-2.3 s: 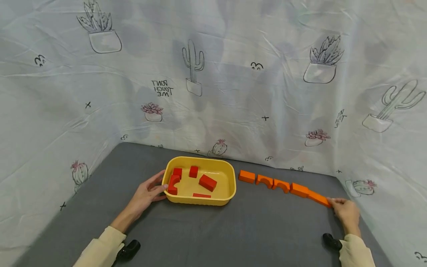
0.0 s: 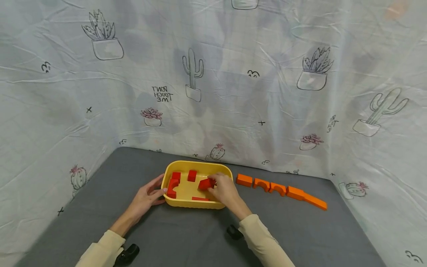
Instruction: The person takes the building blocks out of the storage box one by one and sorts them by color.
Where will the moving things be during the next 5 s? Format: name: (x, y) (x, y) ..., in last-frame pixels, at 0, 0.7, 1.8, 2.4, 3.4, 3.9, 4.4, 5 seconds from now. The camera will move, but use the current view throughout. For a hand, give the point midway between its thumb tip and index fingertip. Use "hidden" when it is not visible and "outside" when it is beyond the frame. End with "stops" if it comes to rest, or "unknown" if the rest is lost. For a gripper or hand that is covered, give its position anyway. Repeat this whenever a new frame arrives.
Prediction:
thick red rectangular block: (207, 184) (222, 180) (244, 191) stops
flat red rectangular block: (201, 199) (201, 199) (201, 199) (201, 199) (201, 199) (201, 199) (197, 197) (204, 189)
right hand: (205, 185) (225, 180) (248, 192) (248, 192) (215, 193) (205, 201) (198, 200) (203, 187)

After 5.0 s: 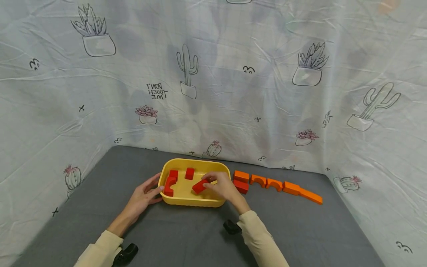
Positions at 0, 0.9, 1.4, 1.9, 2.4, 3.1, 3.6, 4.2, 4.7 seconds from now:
flat red rectangular block: (201, 186) (251, 180) (263, 187) (256, 192) stops
right hand: (199, 184) (256, 179) (267, 186) (261, 191) (262, 192) (231, 175) (187, 174) (183, 177) (187, 172)

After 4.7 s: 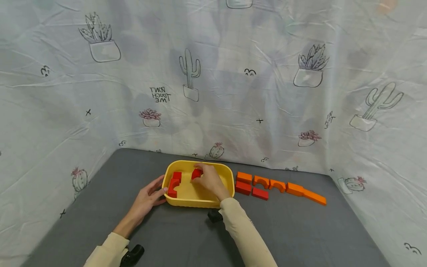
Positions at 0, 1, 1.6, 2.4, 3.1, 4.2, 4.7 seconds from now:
small red cube: (197, 174) (242, 177) (277, 189) (274, 196) hidden (274, 196) (274, 196)
right hand: (190, 174) (239, 178) (274, 191) (272, 198) (252, 183) (179, 177) (175, 177)

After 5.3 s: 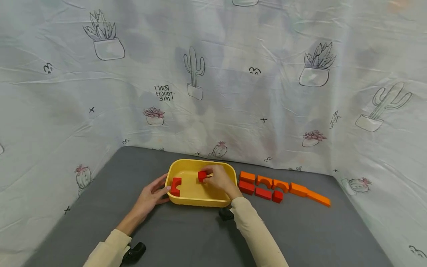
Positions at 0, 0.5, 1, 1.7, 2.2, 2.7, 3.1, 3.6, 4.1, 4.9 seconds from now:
small red cube: (202, 176) (219, 176) (233, 172) (287, 183) (290, 195) (288, 198) stops
right hand: (199, 177) (216, 177) (231, 172) (286, 184) (289, 196) (287, 200) (289, 194) (255, 178) (207, 178) (177, 188)

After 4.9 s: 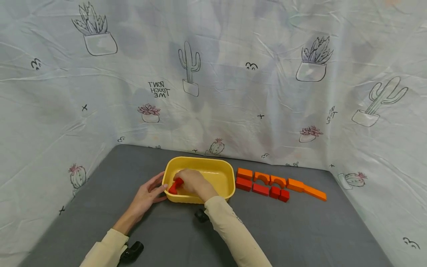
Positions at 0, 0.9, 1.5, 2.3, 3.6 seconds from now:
red arch block: (175, 185) (199, 178) (215, 169) (243, 171) (299, 198)
right hand: (174, 186) (199, 179) (213, 170) (243, 171) (300, 200)

